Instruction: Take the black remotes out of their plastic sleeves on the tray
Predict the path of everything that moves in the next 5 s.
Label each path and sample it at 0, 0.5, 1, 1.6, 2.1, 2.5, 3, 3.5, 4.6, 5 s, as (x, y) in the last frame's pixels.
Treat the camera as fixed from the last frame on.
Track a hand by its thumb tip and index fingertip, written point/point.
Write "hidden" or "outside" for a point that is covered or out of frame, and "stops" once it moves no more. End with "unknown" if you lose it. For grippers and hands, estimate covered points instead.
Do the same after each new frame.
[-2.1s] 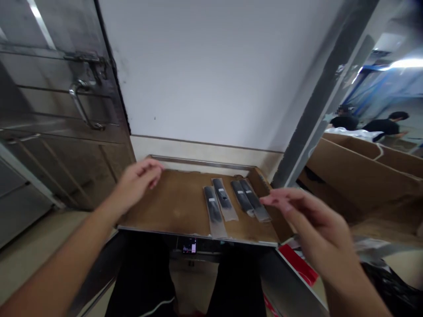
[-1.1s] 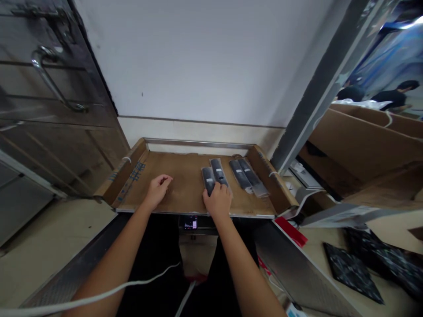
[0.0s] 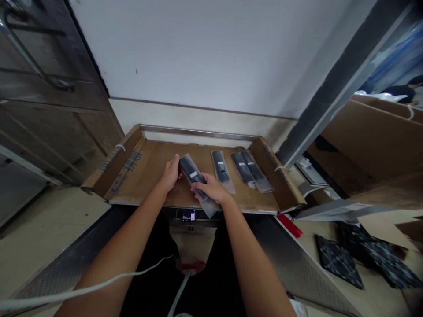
black remote: (194, 176) (191, 176) (196, 176) (193, 177) (198, 172) (207, 160) (209, 161) (207, 160) (204, 167) (204, 168)
clear plastic sleeve: (198, 183) (194, 183) (199, 183) (197, 185) (200, 180) (206, 164) (208, 164) (207, 162) (201, 141) (199, 139)
left hand: (179, 153)/(180, 167) (174, 157)/(177, 166) (181, 156)/(181, 170) (179, 156)/(179, 168) (186, 147)/(188, 155) (208, 127)/(206, 135) (213, 137)/(210, 141) (210, 135)/(208, 139) (199, 115)/(194, 119) (193, 115)/(193, 107)
right hand: (192, 185)/(194, 182) (190, 186)/(192, 176) (193, 185)/(193, 171) (192, 185)/(191, 172) (197, 176)/(197, 168) (197, 177)/(202, 173) (199, 177)/(204, 174) (200, 175)/(204, 172) (198, 178)/(202, 174) (198, 178)/(202, 176)

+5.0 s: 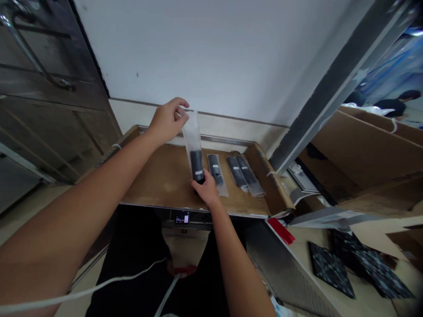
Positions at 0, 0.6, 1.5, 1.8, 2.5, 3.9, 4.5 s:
clear plastic sleeve: (193, 142) (191, 143) (189, 143) (188, 142) (188, 145) (145, 129) (139, 177)
left hand: (188, 118)/(189, 111) (184, 122)/(189, 123) (183, 123)/(188, 118) (186, 118)/(189, 107) (197, 112)/(186, 114) (160, 78)/(137, 86) (169, 153)/(165, 145)

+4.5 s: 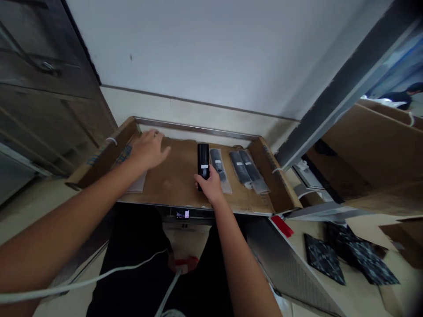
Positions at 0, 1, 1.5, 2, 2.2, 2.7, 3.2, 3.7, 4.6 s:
black remote: (204, 165) (200, 166) (197, 168) (198, 167) (195, 168) (192, 167) (170, 163) (153, 160) (145, 160)
clear plastic sleeve: (137, 174) (123, 167) stops
left hand: (169, 148)/(164, 139) (166, 166)/(162, 157) (153, 166)/(161, 159) (156, 168)/(162, 161) (156, 169)/(163, 162) (182, 160)/(181, 157) (176, 159)/(170, 153) (160, 161)/(153, 158) (172, 157)/(168, 156)
right hand: (195, 174)/(201, 172) (199, 171)/(202, 169) (198, 175)/(202, 162) (198, 174)/(202, 161) (194, 175)/(200, 159) (189, 175)/(197, 158) (196, 174)/(192, 167) (195, 175)/(193, 169) (196, 170)/(196, 169)

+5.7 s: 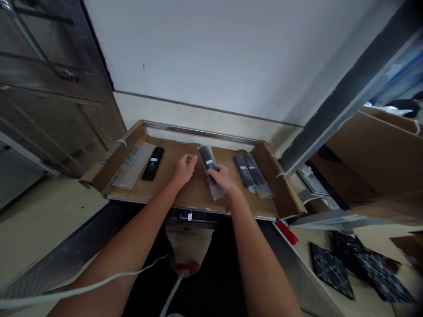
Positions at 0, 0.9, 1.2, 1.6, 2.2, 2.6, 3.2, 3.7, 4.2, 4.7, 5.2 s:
black remote: (210, 165) (203, 172) (212, 162) (213, 165) (210, 165) (208, 165) stops
clear plastic sleeve: (212, 172) (205, 179) (212, 165) (216, 151) (207, 144) (203, 145) (201, 150) (188, 120) (157, 148) (136, 159) (140, 167)
left hand: (196, 157)/(195, 161) (188, 152)/(190, 161) (212, 133)/(209, 144) (213, 116)/(216, 127) (200, 113)/(197, 115) (199, 120)/(195, 121) (205, 126)/(191, 130) (194, 79)/(176, 86) (170, 109)/(149, 115) (158, 131)/(144, 127) (161, 132)/(160, 130)

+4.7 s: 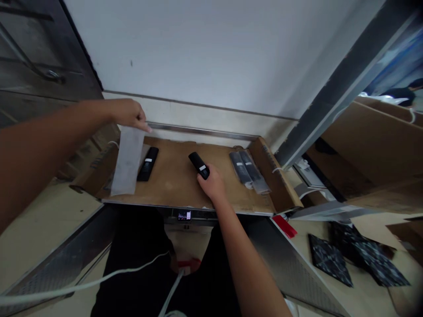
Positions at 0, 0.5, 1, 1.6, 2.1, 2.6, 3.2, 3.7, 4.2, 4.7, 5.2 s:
black remote: (200, 166) (200, 165) (200, 166) (201, 166) (201, 166) (203, 166) (174, 162) (158, 163) (156, 166) stops
clear plastic sleeve: (128, 160) (134, 168) (136, 164) (133, 162) (130, 165) stops
black remote: (241, 168) (241, 168) (241, 168) (241, 168) (241, 168) (241, 168) (241, 168) (241, 168) (241, 168) (237, 164) (215, 168)
clear plastic sleeve: (242, 171) (242, 171) (242, 171) (242, 171) (242, 171) (242, 171) (242, 171) (242, 171) (242, 171) (238, 165) (215, 168)
left hand: (150, 131)/(135, 127) (153, 132)/(153, 130) (136, 195)/(135, 188) (127, 182)/(130, 179) (139, 207)/(151, 197) (143, 270)/(142, 270) (138, 261)/(140, 265) (137, 262)/(140, 266) (138, 262)/(141, 265) (178, 188)/(180, 189) (198, 161)/(196, 159)
right hand: (201, 175)/(204, 167) (200, 174)/(204, 166) (201, 174)/(204, 167) (201, 174)/(204, 166) (201, 174)/(204, 167) (202, 174)/(206, 166) (171, 166)/(174, 159) (155, 171)/(159, 164) (175, 173)/(174, 168) (233, 170)/(240, 165) (216, 174)/(223, 171)

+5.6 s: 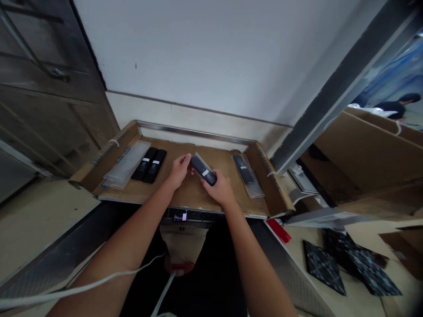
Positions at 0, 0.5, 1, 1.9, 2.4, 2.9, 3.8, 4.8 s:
black remote: (204, 171) (207, 170) (206, 170) (220, 162) (224, 163) (221, 166) (208, 171) (204, 172)
clear plastic sleeve: (204, 170) (206, 168) (206, 168) (220, 160) (226, 160) (223, 146) (194, 156) (169, 144)
left hand: (192, 154)/(193, 161) (192, 156)/(191, 160) (190, 157)/(190, 160) (219, 137)/(219, 142) (234, 136)/(233, 143) (215, 118)/(215, 123) (188, 134)/(177, 143) (158, 111)/(149, 123)
right hand: (204, 181)/(210, 173) (206, 179)/(211, 178) (206, 179)/(212, 179) (205, 179)/(215, 168) (210, 177)/(217, 171) (214, 175)/(219, 172) (210, 180)/(213, 174) (205, 179)/(211, 173)

